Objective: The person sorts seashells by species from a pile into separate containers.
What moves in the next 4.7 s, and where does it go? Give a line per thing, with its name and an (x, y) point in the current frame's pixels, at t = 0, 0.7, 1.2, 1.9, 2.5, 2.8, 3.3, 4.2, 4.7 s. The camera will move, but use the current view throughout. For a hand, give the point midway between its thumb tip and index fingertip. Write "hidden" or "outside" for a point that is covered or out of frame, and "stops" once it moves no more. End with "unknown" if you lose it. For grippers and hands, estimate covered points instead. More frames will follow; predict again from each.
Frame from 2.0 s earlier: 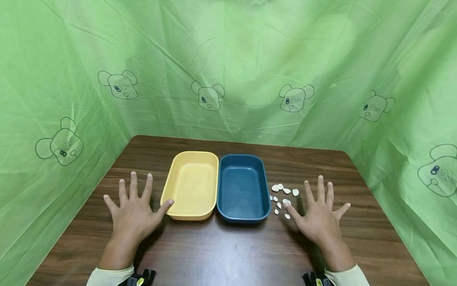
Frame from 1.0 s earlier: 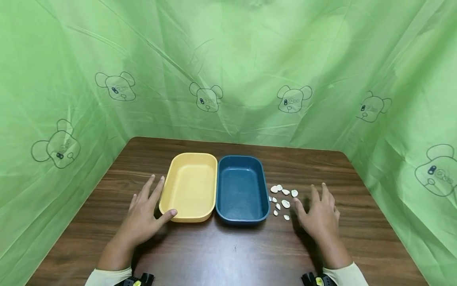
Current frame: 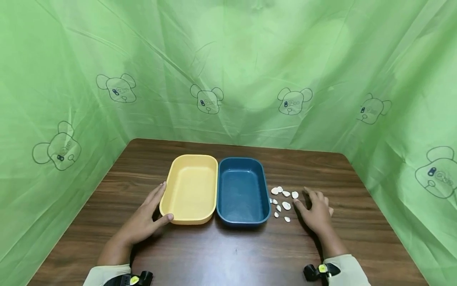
round white seashell: (295, 195) (295, 195) (296, 194) (301, 191) (302, 185) (296, 182) (286, 176) (258, 177) (256, 197)
right hand: (300, 195) (295, 196) (297, 196) (301, 193) (302, 187) (297, 184) (285, 178) (256, 179) (253, 179)

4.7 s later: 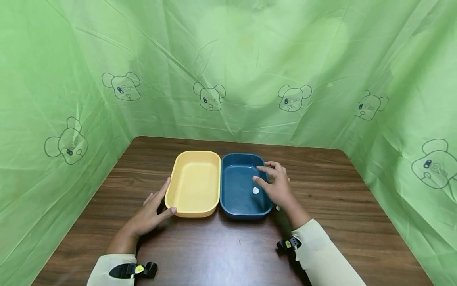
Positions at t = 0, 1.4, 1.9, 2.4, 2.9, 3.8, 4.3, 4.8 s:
right hand: (255, 173) (282, 176) (288, 182) (288, 186) stops

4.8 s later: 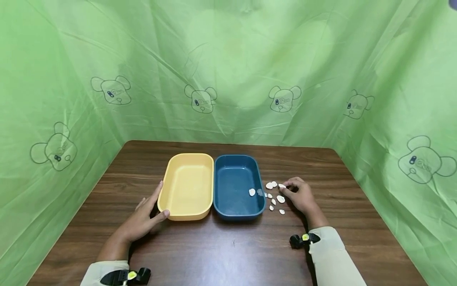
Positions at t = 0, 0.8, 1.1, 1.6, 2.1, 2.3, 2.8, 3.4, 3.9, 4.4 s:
white seashell: (282, 186) (283, 180) (281, 179) (273, 181) (262, 186) (259, 188) (254, 201) (249, 209) stops
right hand: (282, 189) (283, 183) (282, 182) (272, 183) (260, 189) (258, 190) (256, 191) (259, 189) (264, 185) (273, 182)

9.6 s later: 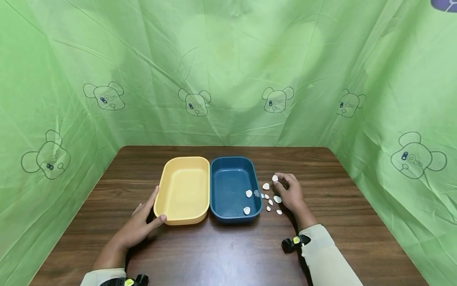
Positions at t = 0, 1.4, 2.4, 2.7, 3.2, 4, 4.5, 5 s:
white seashell: (275, 178) (252, 184) (251, 206) stops
right hand: (275, 179) (251, 186) (256, 184) (262, 182) (269, 183) (266, 187) stops

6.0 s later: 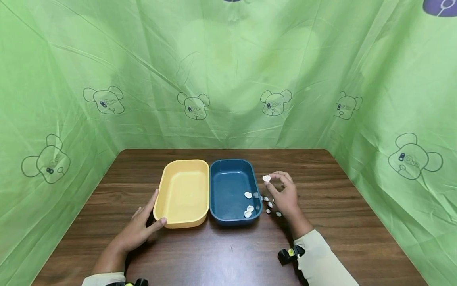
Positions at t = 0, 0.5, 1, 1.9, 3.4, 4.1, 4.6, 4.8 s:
broad white seashell: (266, 179) (257, 181) (247, 188) (250, 206) stops
right hand: (266, 181) (256, 184) (246, 190) (262, 182) (276, 200) (276, 205) (274, 203) (274, 201)

